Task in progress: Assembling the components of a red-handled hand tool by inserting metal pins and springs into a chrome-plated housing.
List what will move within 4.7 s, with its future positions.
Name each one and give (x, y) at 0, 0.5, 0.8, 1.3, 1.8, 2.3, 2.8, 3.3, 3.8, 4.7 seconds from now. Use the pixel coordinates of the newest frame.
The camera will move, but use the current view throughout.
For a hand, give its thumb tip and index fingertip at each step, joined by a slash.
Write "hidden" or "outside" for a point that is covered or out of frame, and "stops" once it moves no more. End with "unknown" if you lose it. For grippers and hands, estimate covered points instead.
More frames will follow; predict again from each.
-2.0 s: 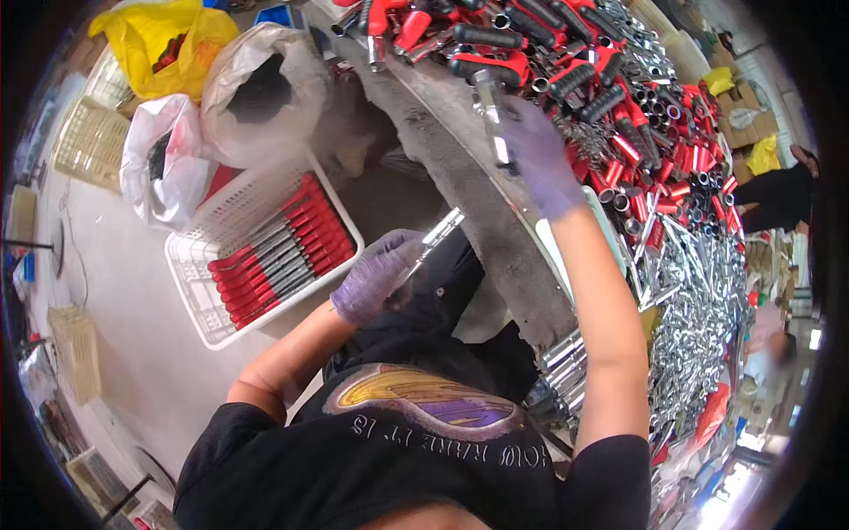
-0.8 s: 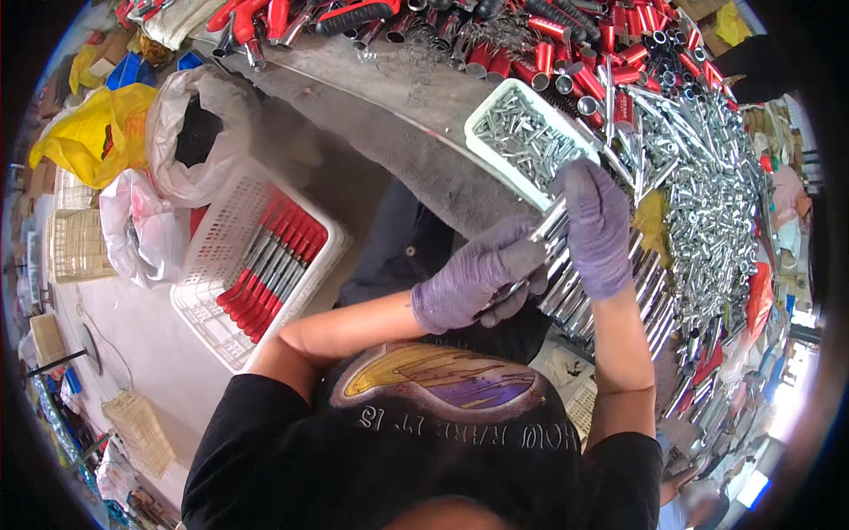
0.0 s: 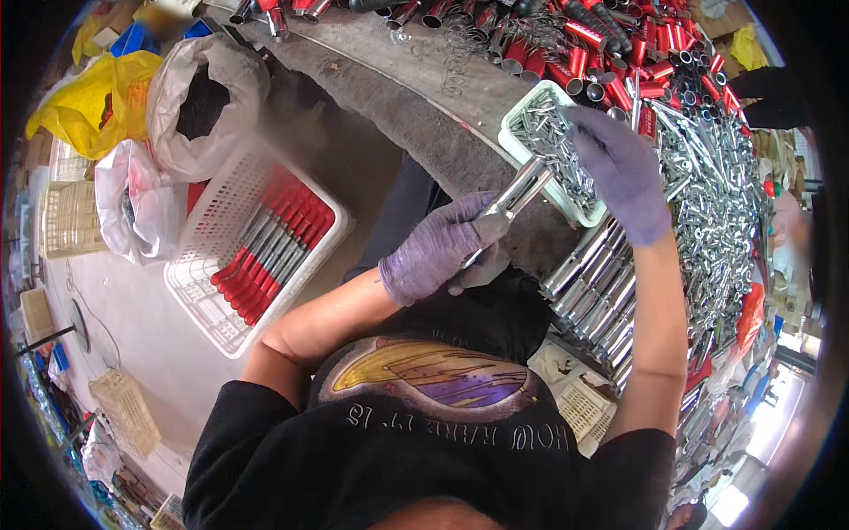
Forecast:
chrome tube housing: (507, 203) (506, 211) (491, 257) (421, 247) (472, 265) (595, 274) (577, 226) (584, 219) (556, 291) (506, 259)
chrome tube housing: (529, 193) (540, 195) (599, 262) (659, 349) (686, 403) (678, 400) (678, 400) (678, 400) (678, 400) hidden
red metal sleeve: hidden hidden hidden hidden hidden hidden (687, 132) (659, 114) (631, 288) (564, 245)
left hand: (506, 217)/(515, 219) (506, 237)/(509, 205) (492, 285)/(502, 225) (409, 276)/(438, 257) (468, 261)/(482, 259) (573, 286)/(578, 269) (578, 251)/(590, 229) (573, 237)/(582, 216) (547, 306)/(548, 293) (523, 268)/(519, 259)
right hand: (582, 146)/(570, 119) (532, 233)/(536, 218) (509, 267)/(513, 230) (387, 27)/(394, 32) (670, 406)/(679, 399) (618, 296)/(646, 248) (604, 210)/(596, 194) (659, 124)/(664, 114) (622, 301)/(624, 276) (641, 224)/(643, 211)

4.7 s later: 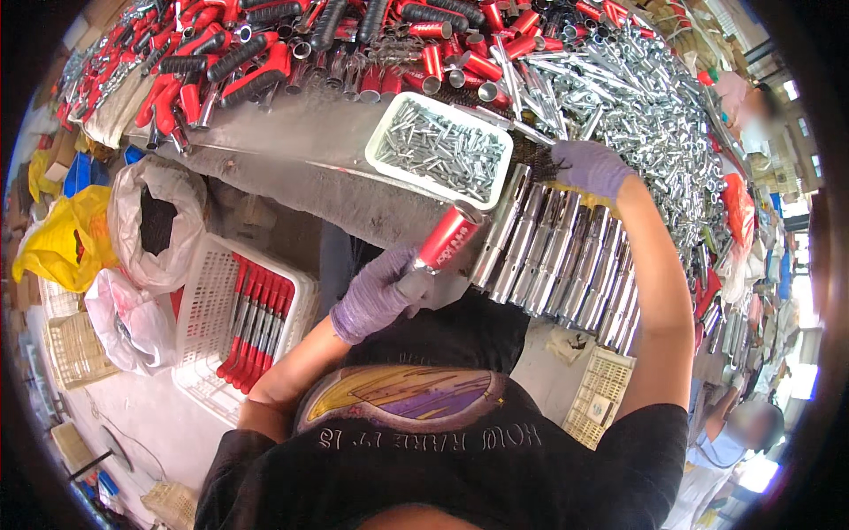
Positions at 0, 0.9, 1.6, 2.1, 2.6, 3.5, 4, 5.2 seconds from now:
chrome tube housing: (414, 270) (451, 200) (473, 202) (475, 213) (494, 187) (461, 200) (446, 206) (440, 203)
red metal sleeve: (448, 237) (497, 173) (500, 178) (500, 182) (556, 125) (494, 179) (484, 182) (480, 192)
dark coil spring: hidden hidden (482, 113) (453, 101) (570, 38) (609, 107) (532, 150) (522, 186)
left hand: (428, 273)/(432, 265) (476, 209)/(484, 174) (495, 214)/(504, 171) (497, 230)/(507, 186) (484, 212)/(491, 179) (491, 216)/(493, 171) (472, 230)/(473, 180) (459, 231)/(462, 184)
right hand: (566, 178)/(565, 164) (629, 140)/(623, 133) (503, 123)/(496, 110) (497, 85)/(477, 77) (598, 48)/(584, 18) (612, 106)/(606, 90) (530, 153)/(517, 138) (588, 208)/(575, 150)

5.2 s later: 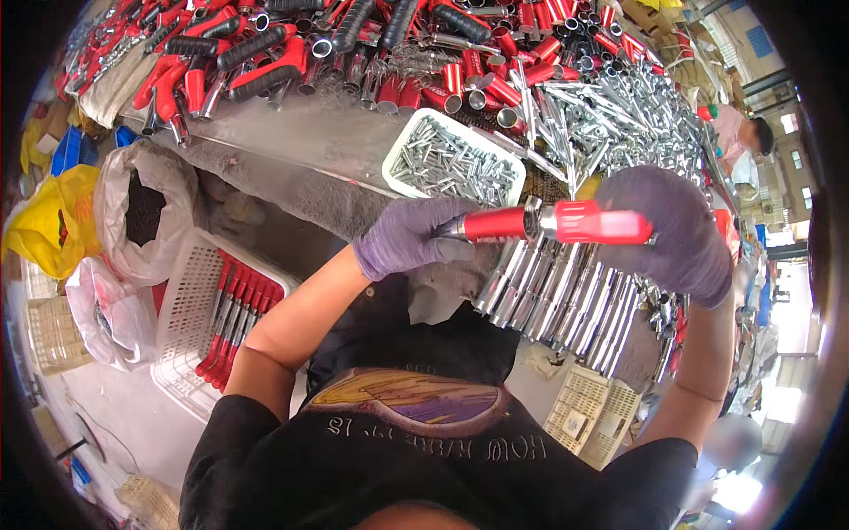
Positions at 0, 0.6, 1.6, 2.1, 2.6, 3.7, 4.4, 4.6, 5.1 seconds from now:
chrome tube housing: (451, 228) (458, 250) (442, 267) (435, 279) (440, 268) (322, 268) (487, 277) (482, 271) (477, 266)
red metal sleeve: (496, 224) (504, 253) (478, 278) (466, 299) (468, 278) hidden hidden hidden hidden
red and black pistol-grip handle: (600, 224) (585, 256) (558, 299) (539, 344) (546, 313) (447, 327) hidden hidden hidden
left hand: (469, 258)/(474, 210) (475, 272)/(479, 226) (439, 289)/(455, 259) (444, 288)/(462, 265) (450, 280)/(460, 254) (352, 321)/(367, 274) (499, 305)/(487, 274) (493, 297)/(477, 267) (484, 292)/(477, 274)
right hand: (604, 255)/(602, 202) (573, 278)/(579, 237) (553, 336)/(560, 301) (553, 352)/(555, 337) (547, 337)/(548, 318) (635, 253)/(643, 256) (530, 262)/(532, 255) (550, 234)/(539, 219) (660, 151)/(662, 143)

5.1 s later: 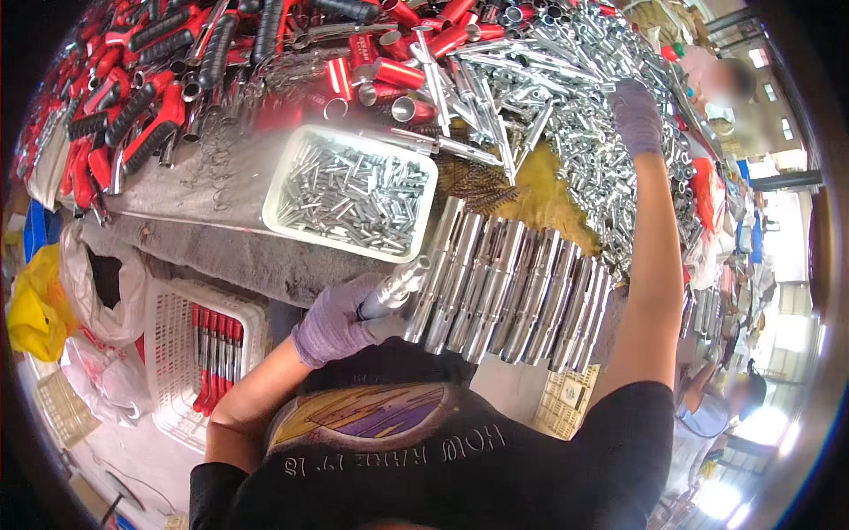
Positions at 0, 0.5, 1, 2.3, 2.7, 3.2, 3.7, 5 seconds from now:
chrome tube housing: (390, 293) (401, 290) (407, 295) (376, 329) (370, 323) (363, 323) hidden (374, 302)
red metal sleeve: hidden hidden hidden (399, 342) (394, 337) (387, 338) hidden (417, 334)
red and black pistol-grip handle: hidden hidden hidden (417, 359) (411, 350) (406, 352) hidden (464, 378)
small steel nozzle tip: hidden (429, 285) (429, 298) (362, 318) (354, 312) (346, 312) hidden (322, 269)
left hand: (400, 324)/(393, 301) (407, 318)/(412, 301) (407, 328)/(409, 298) (396, 327)/(407, 323) (401, 325)/(408, 329) (393, 326)/(402, 338) (364, 317)/(363, 302) (346, 259)/(353, 258)
right hand: (609, 96)/(609, 87) (431, 291)/(416, 272) (416, 326)/(414, 279) (409, 368)/(403, 351) (393, 362)/(388, 341) (396, 364)/(392, 344) (367, 328)/(366, 311) (462, 345)/(440, 359)

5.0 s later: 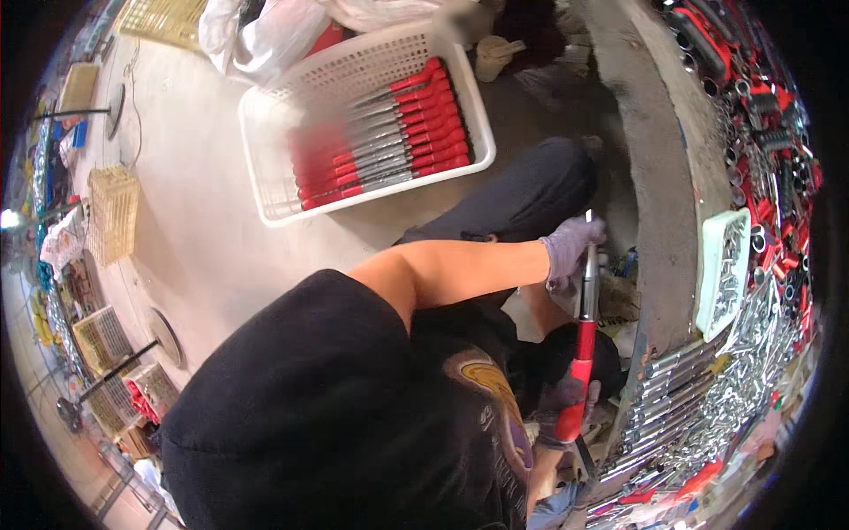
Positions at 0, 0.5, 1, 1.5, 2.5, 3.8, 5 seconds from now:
chrome tube housing: (589, 285) (482, 84) (455, 213) (318, 118) hidden hidden hidden
red metal sleeve: (585, 341) (504, 201) (354, 199) (283, 130) hidden hidden hidden
red and black pistol-grip handle: (573, 404) (470, 287) (297, 208) (257, 145) hidden hidden hidden
small steel nozzle tip: (589, 217) (454, 18) hidden hidden hidden hidden hidden
chrome tube housing: hidden hidden hidden hidden (688, 335) (688, 335) (707, 358)
left hand: (604, 234)/(604, 239) (475, 75)/(500, 90) (437, 231)/(437, 210) (332, 117)/(334, 110) (510, 46)/(526, 67) (639, 359)/(645, 335) (715, 372)/(710, 354)
right hand: (601, 384)/(584, 376) (521, 268)/(540, 242) (477, 201)/(484, 210) (516, 214)/(520, 209) (525, 440)/(521, 438) (485, 387)/(491, 384) (730, 378)/(755, 383)

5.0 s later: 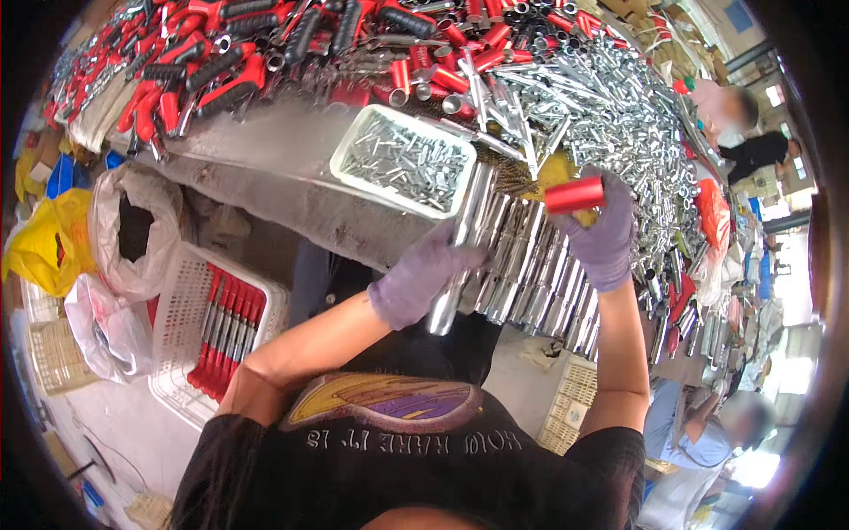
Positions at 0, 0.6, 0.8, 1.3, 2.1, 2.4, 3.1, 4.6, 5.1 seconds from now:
chrome tube housing: (460, 249) (426, 166) (417, 167) (454, 204) (429, 229) (461, 215) (424, 220) (402, 227) (409, 215)
red metal sleeve: (574, 196) (470, 203) (499, 190) (520, 164) (418, 165) (515, 173) (466, 209) (444, 217) (459, 208)
red and black pistol-grip handle: hidden hidden hidden hidden hidden hidden hidden outside (579, 178)
left hand: (482, 246)/(486, 232) (462, 221)/(442, 172) (430, 209)/(427, 182) (453, 237)/(446, 199) (438, 227)/(453, 209) (449, 239)/(452, 206) (446, 240)/(457, 195) (421, 251)/(415, 212) (429, 241)/(425, 206)
right hand: (552, 209)/(587, 174) (478, 227)/(482, 192) (506, 214)/(513, 177) (505, 178)/(530, 116) (403, 186)/(424, 124) (498, 188)/(530, 130) (550, 183)/(546, 172) (413, 19)/outside (590, 220)/(591, 151)

